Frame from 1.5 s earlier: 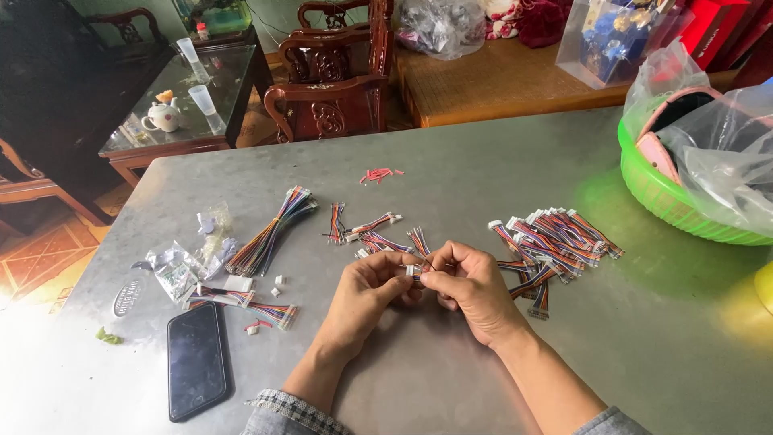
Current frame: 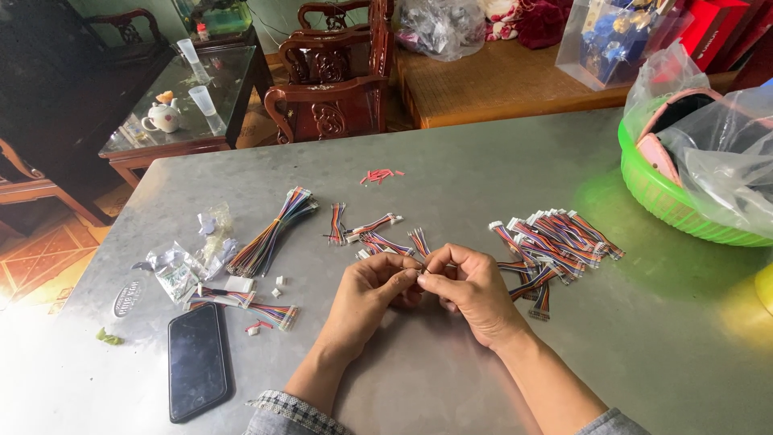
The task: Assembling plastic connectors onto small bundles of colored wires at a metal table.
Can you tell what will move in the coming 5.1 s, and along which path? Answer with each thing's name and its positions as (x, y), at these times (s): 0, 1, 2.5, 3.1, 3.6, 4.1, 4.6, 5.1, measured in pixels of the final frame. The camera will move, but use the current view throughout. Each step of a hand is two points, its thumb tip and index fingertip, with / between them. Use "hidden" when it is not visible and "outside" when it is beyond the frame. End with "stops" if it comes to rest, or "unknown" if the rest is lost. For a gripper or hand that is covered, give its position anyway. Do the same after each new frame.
colored wire bundle with white connector: (423, 271) (421, 270) (421, 270) (480, 266) (483, 265) stops
short colored wire bundle: (419, 242) (419, 242) (419, 242) (419, 242) (419, 242) (419, 259) (418, 277) (409, 287)
loose bunch of short colored wires: (385, 244) (385, 244) (385, 244) (391, 255) (400, 272) (377, 265) (386, 277) (387, 273)
colored wire bundle with white connector: (373, 225) (373, 225) (373, 225) (373, 225) (373, 225) (365, 237) (373, 258) (371, 259)
left hand: (416, 275)/(421, 269) (410, 276)/(420, 259) (408, 274)/(418, 269) (399, 271)/(383, 239) (364, 272)/(357, 237) (369, 270)/(360, 232) (373, 273)/(373, 248) (380, 269)/(377, 256)
right hand: (420, 281)/(431, 281) (422, 279)/(429, 279) (422, 279)/(433, 284) (492, 245)/(504, 255) (438, 257)/(435, 256) (378, 238)/(368, 234) (428, 289)/(414, 264) (434, 261)/(426, 257)

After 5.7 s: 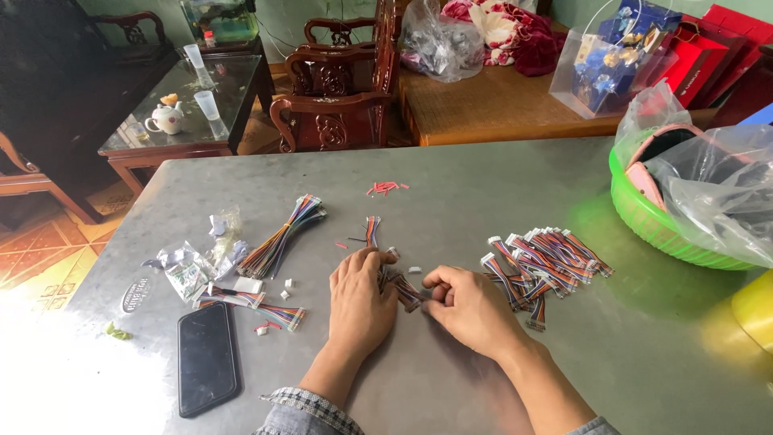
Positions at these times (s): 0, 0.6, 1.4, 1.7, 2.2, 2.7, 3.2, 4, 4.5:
short colored wire bundle: (412, 294) (430, 271) (405, 240) (428, 253) (433, 253) (433, 260) (440, 271) (435, 265) (438, 276)
loose bunch of short colored wires: (391, 280) (391, 261) (379, 241) (382, 250) (381, 256) stops
left hand: (387, 290)/(393, 262) (369, 298)/(382, 276) (373, 298)/(386, 250) (369, 283)/(384, 247) (427, 284)/(429, 285) (426, 287)/(427, 288) (435, 296)/(436, 304) (429, 295)/(430, 300) (433, 303)/(434, 313)
right hand: (431, 307)/(429, 297) (444, 281)/(441, 285) (425, 272)/(402, 252) (441, 281)/(426, 273) (430, 270)/(431, 271) (421, 270)/(426, 278) (423, 270)/(430, 280) (425, 272)/(431, 281) (434, 263)/(443, 274)

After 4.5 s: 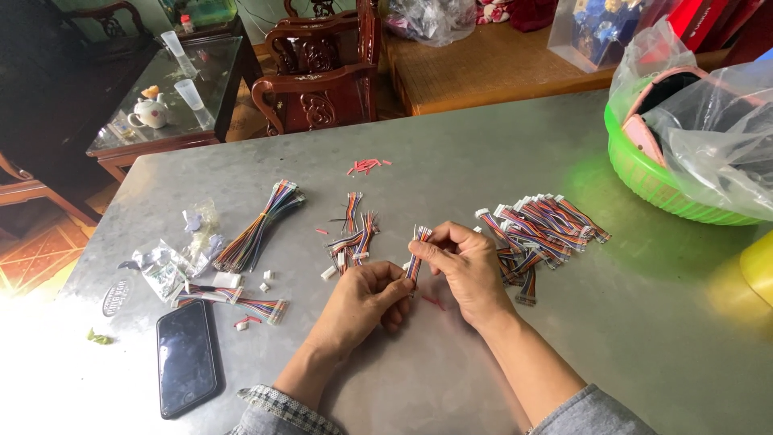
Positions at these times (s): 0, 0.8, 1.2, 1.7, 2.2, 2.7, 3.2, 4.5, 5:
short colored wire bundle: (415, 256) (415, 260) (408, 249) (433, 236) (436, 233) (436, 235) (420, 244) (408, 251) (412, 248)
left hand: (413, 284)/(416, 294) (412, 287)/(415, 297) (393, 264)/(402, 280) (396, 271)/(395, 259) (403, 277)/(403, 271) (404, 267)/(410, 256) (389, 250)/(390, 251) (387, 257)/(398, 251) (396, 252)/(400, 258)
right hand: (411, 242)/(421, 254) (408, 241)/(412, 248) (413, 237)/(414, 252) (422, 232)/(427, 231) (424, 240)/(426, 239) (418, 244)/(425, 247) (412, 255)/(407, 251) (401, 260)/(405, 266) (404, 259)/(415, 260)

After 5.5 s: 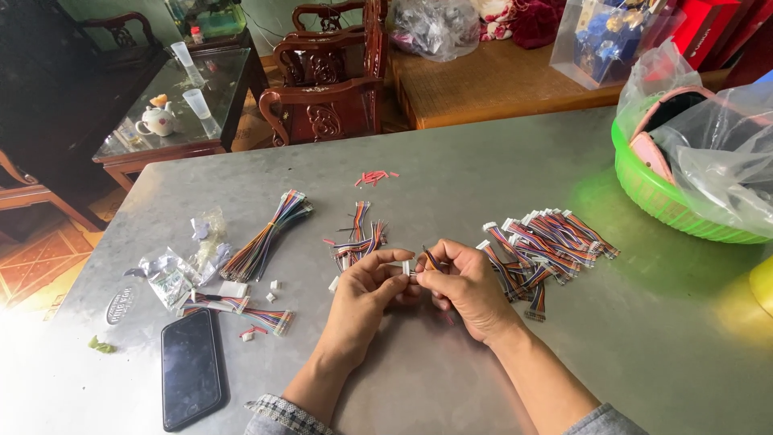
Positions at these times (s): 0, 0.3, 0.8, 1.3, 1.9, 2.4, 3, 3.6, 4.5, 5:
left hand: (406, 277)/(409, 257) (406, 276)/(411, 257) (402, 276)/(408, 258) (405, 265)/(408, 272) (409, 280)/(415, 260) (406, 280)/(413, 263) (405, 265)/(409, 272) (407, 276)/(414, 263) stops

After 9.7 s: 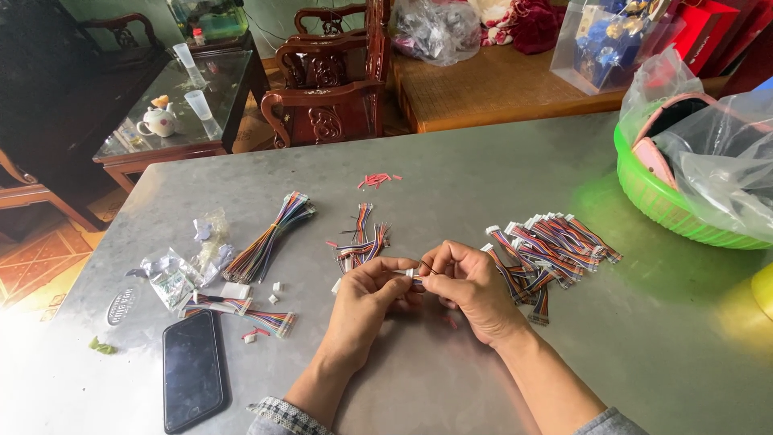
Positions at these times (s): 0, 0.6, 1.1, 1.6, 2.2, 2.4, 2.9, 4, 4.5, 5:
short colored wire bundle: (422, 274) (422, 274) (417, 273) (416, 276) (421, 275) (421, 275) (419, 275) (417, 279) (459, 255) (469, 261)
small white plastic connector: (409, 274) (410, 272) (404, 271) (411, 273) (410, 274) (410, 274) (409, 275) (409, 274) (439, 247) hidden
loose bunch of short colored wires: (362, 247) (362, 247) (362, 247) (362, 247) (362, 247) (362, 247) (362, 247) (362, 247) (362, 247) (384, 266)
left hand: (409, 277)/(418, 269) (408, 275)/(416, 267) (402, 275)/(408, 264) (407, 267)/(410, 275) (406, 273)/(416, 266) (405, 273)/(415, 265) (406, 273)/(415, 267) (406, 274)/(417, 269) (378, 255)/(376, 235) (382, 281)/(379, 267)
right hand: (425, 282)/(437, 281) (423, 281)/(436, 283) (419, 274)/(425, 279) (419, 281)/(429, 284) (425, 278)/(437, 281) (423, 278)/(436, 281) (418, 277)/(428, 274) (423, 282)/(435, 286) (444, 249)/(459, 262) (450, 258)/(459, 263)

